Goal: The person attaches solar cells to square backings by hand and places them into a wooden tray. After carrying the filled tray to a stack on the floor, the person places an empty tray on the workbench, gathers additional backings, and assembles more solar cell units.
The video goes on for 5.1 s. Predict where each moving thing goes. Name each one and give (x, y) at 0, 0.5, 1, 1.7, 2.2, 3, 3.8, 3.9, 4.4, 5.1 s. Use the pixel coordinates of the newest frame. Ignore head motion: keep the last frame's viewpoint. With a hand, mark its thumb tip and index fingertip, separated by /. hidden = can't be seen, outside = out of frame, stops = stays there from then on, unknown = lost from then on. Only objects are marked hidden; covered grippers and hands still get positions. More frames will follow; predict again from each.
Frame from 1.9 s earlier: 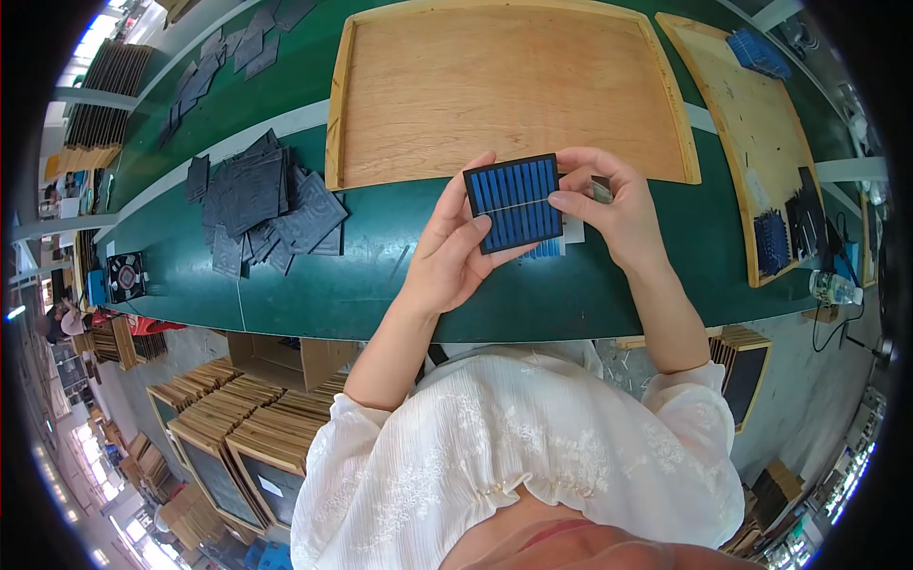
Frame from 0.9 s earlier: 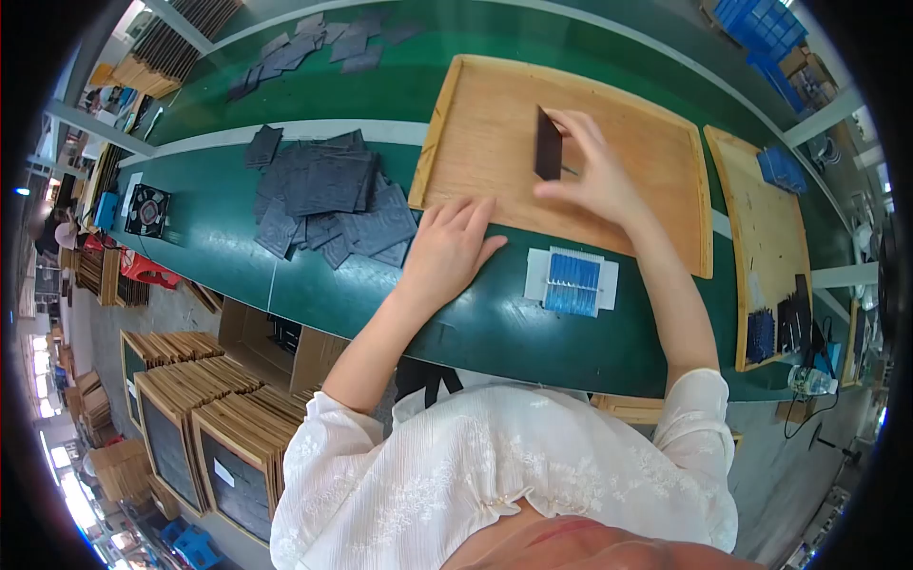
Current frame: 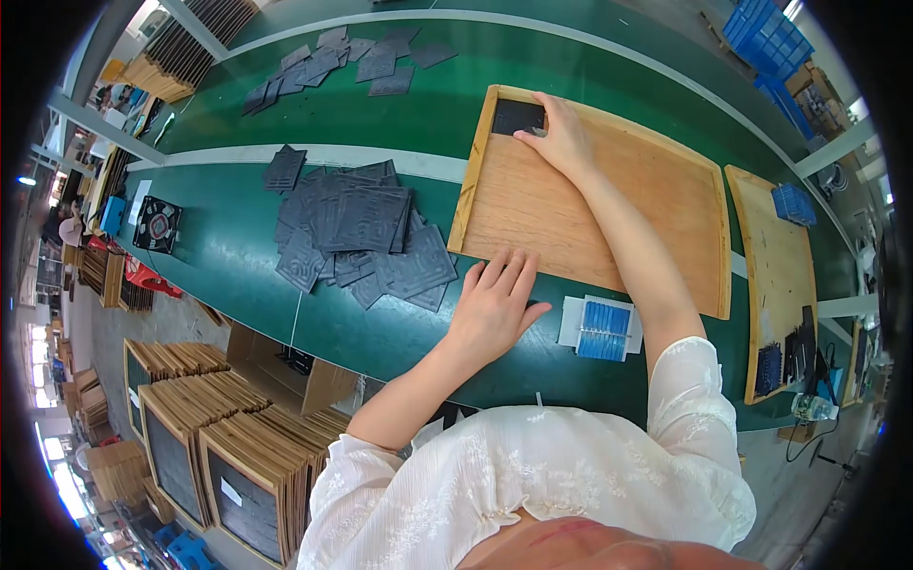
black square backing: hidden hidden (380, 229) (562, 353) (584, 364) (583, 354) (579, 296) (578, 291) (569, 287) (603, 310)
small flat metal blade: (538, 133) (534, 134) (612, 226) hidden hidden hidden (634, 365) (628, 361) (626, 358) (648, 353)
left hand: (543, 307)/(533, 256) (538, 309)/(531, 264) (413, 264)/(365, 210) (558, 397)/(581, 299) (561, 326)/(609, 338) (563, 317)/(603, 308) (585, 346)/(569, 241) (584, 337)/(569, 238) (579, 330)/(560, 239) (598, 350)/(591, 259)
right hand: (519, 131)/(535, 94) (516, 133)/(531, 100) (587, 218)/(595, 181) (561, 369)/(582, 347) (583, 360)/(609, 348) (557, 429)/(577, 406) (608, 365)/(625, 320) (603, 363)/(617, 315) (606, 362)/(614, 315) (613, 355)/(637, 302)

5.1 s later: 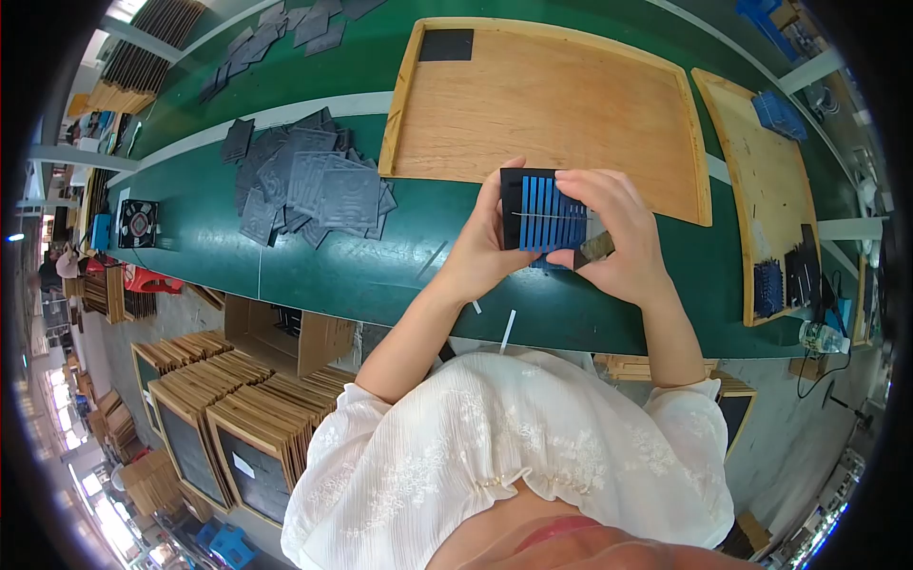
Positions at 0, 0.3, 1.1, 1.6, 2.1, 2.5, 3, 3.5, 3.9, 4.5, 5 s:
string of blue solar cells: (552, 215) (548, 213) (547, 212) (547, 211) (547, 212) (546, 211) (546, 210) (545, 210) (548, 210) (534, 206) (533, 206)
small flat metal blade: (593, 249) (586, 246) (581, 246) (582, 244) (589, 241) (589, 240) (589, 239) (588, 241) (585, 242) (588, 215) (590, 212)
left hand: (541, 255)/(519, 157) (541, 254)/(519, 158) (541, 255)/(520, 159) (544, 255)/(520, 161) (545, 261)/(529, 165) (545, 261)/(528, 163) (549, 263)/(530, 165) (548, 264)/(527, 163) (526, 221)/(527, 163) stops
right hand: (556, 257)/(563, 188) (548, 253)/(557, 186) (555, 249)/(553, 186) (554, 247)/(552, 183) (550, 244)/(554, 180) (543, 251)/(556, 181) (542, 253)/(555, 181) (553, 245)/(557, 181) (560, 243)/(554, 180) (552, 216)/(568, 164) (555, 212)/(568, 166)

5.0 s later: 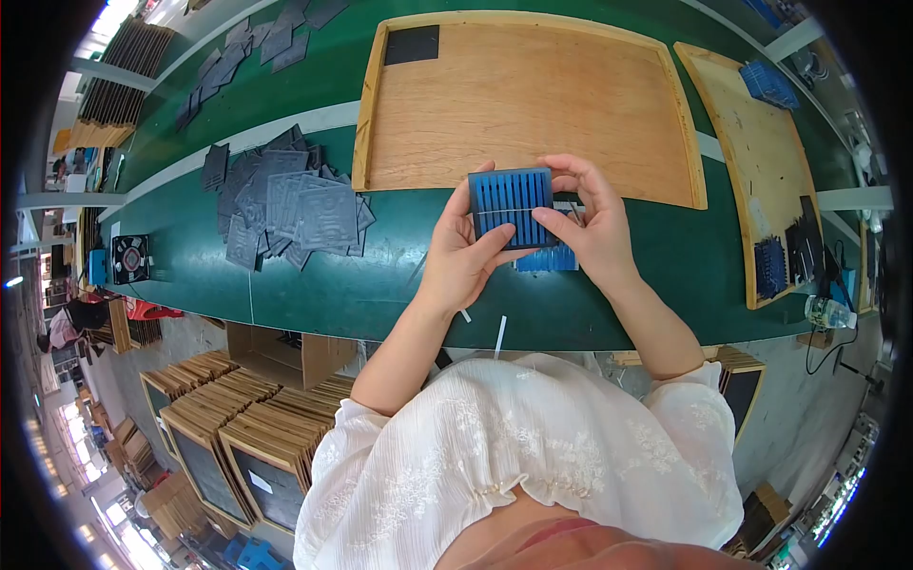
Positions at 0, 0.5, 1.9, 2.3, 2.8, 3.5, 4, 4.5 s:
black square backing: (512, 209) (511, 207) (529, 205) (519, 159) (409, 66) stops
black square backing: hidden hidden hidden hidden hidden (312, 215) (312, 236) (476, 271)
string of blue solar cells: (512, 209) (511, 207) (529, 205) (519, 160) hidden hidden hidden hidden
small flat metal blade: (573, 211) (572, 208) (610, 196) (517, 118) (430, 65) (464, 83) (521, 202) (539, 250)
left hand: (511, 227)/(491, 166) (509, 225)/(489, 163) (491, 213)/(489, 209) (479, 214)/(483, 190) (465, 228)/(443, 181) (349, 227)/(292, 197) (342, 255)/(280, 217) (450, 274)/(479, 219)
right hand: (535, 214)/(546, 163) (534, 212)/(547, 162) (565, 208)/(570, 163) (506, 234)/(496, 122) (416, 85)/(415, 32) (437, 100)/(425, 42) (485, 222)/(473, 170) (506, 255)/(509, 219)

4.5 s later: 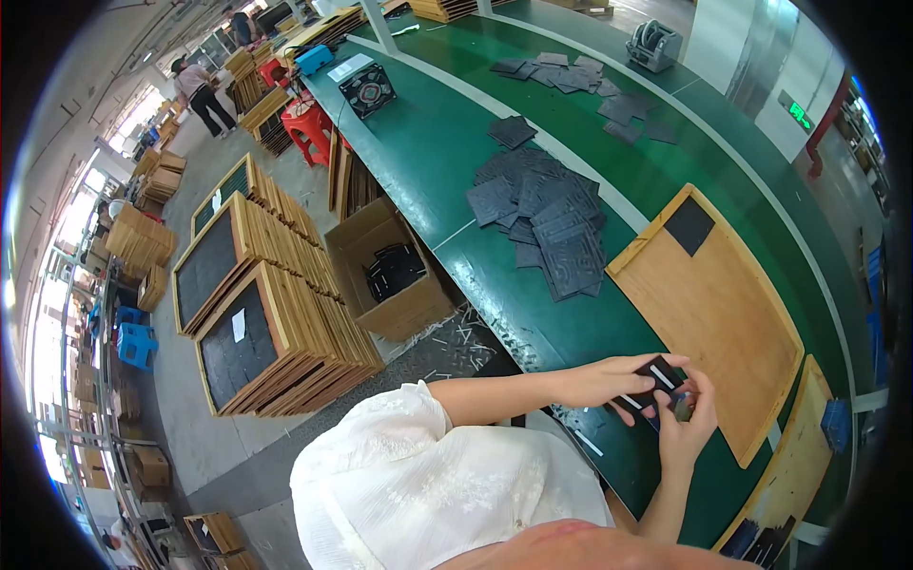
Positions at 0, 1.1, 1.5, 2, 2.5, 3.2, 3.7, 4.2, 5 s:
black square backing: (649, 388) (662, 351) (668, 352) (662, 343) (678, 384) stops
string of blue solar cells: (667, 408) (667, 408) (670, 406) (672, 406) (690, 392) stops
small flat metal blade: (683, 406) (645, 449) (672, 432) (675, 433) (697, 425) (692, 419) stops
left hand: (655, 376)/(678, 363) (665, 319)/(682, 320) (648, 388)/(683, 316) (649, 378)/(674, 309) (658, 410)/(692, 345) (657, 412)/(689, 348) (658, 415)/(690, 352) (658, 417)/(691, 353) (673, 385)/(690, 350)
right hand: (664, 394)/(687, 377) (629, 438)/(649, 420) (653, 427)/(687, 393) (657, 430)/(689, 395) (669, 416)/(712, 380) (670, 411)/(707, 375) stops

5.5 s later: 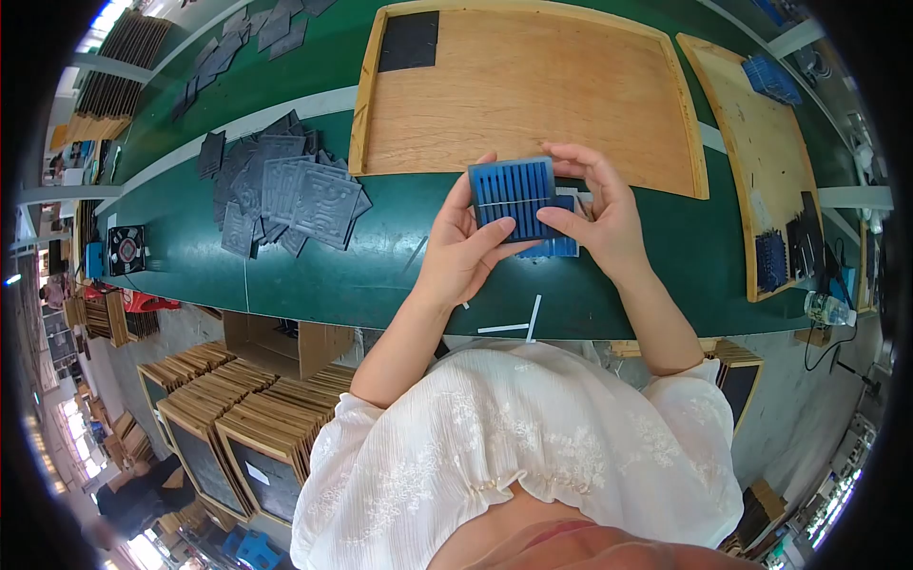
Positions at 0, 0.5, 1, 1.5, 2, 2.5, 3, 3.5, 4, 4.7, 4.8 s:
black square backing: (514, 201) (511, 202) (510, 201) (528, 207) (521, 195) (521, 190) (449, 100) (401, 75) stops
black square backing: hidden hidden hidden hidden hidden hidden hidden hidden (300, 199) (443, 264) (465, 254)
small flat metal blade: (569, 216) (573, 200) (571, 198) (564, 208) (606, 188) (611, 200) (479, 109) (428, 74) (446, 85) (524, 213) (538, 240)
left hand: (509, 220)/(491, 157) (512, 219)/(487, 158) (513, 220)/(488, 158) (509, 218)/(507, 166) (496, 208)/(485, 156) (481, 202)/(486, 198) (467, 214)/(446, 165) (473, 220)/(451, 172) (384, 210)/(337, 165) (462, 299)/(421, 200) (457, 302)/(465, 206)
right hand: (538, 216)/(553, 153) (534, 212)/(544, 159) (533, 208)/(545, 159) (520, 218)/(545, 151) (560, 195)/(566, 155) (561, 223)/(560, 135) (456, 145)/(447, 65) (410, 96)/(410, 37) (423, 101)/(421, 41) (479, 258)/(466, 240) (491, 247)/(493, 221)

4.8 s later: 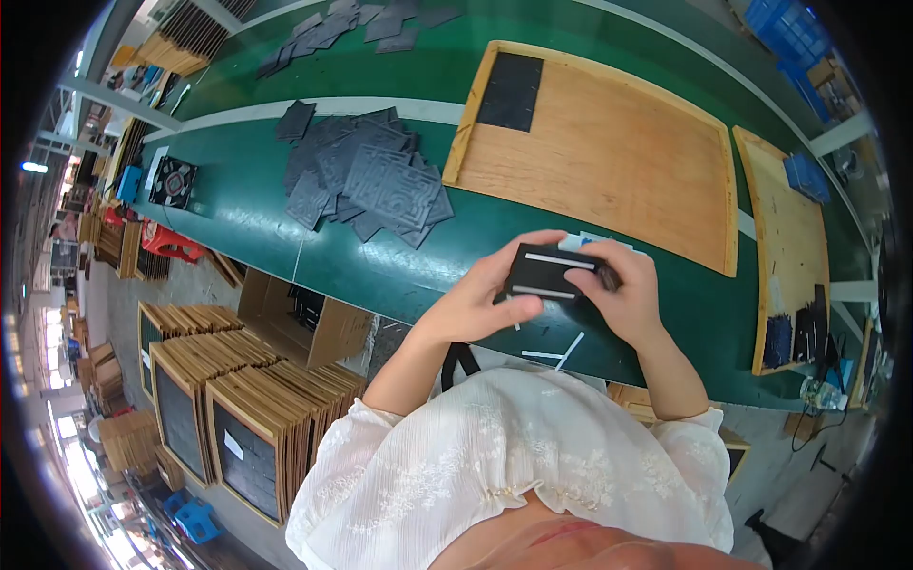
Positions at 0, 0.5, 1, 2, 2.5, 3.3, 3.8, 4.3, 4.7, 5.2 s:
black square backing: (552, 274) (573, 297) (549, 249) (544, 227) (569, 237) (590, 249) stops
string of blue solar cells: (603, 278) (603, 278) (603, 278) (604, 271) (616, 263) (598, 252) stops
small flat metal blade: (608, 276) (606, 263) (613, 275) (624, 294) (653, 291) (626, 281) stops
white tape liner strip: (544, 292) (560, 321) (537, 363) (535, 354) stops
left hand: (545, 309)/(554, 236) (554, 240)/(604, 283) (514, 196)/(565, 204) (550, 270)/(539, 181) (575, 280)/(562, 194) (588, 291)/(578, 205) (587, 293)/(579, 207) (588, 295)/(582, 208) (590, 295)/(583, 208) (583, 264)/(581, 207)
right hand: (567, 275)/(575, 253) (583, 274)/(604, 257) (549, 362)/(554, 345) (605, 302)/(612, 252) (616, 299)/(635, 239) (598, 286)/(612, 229) stops

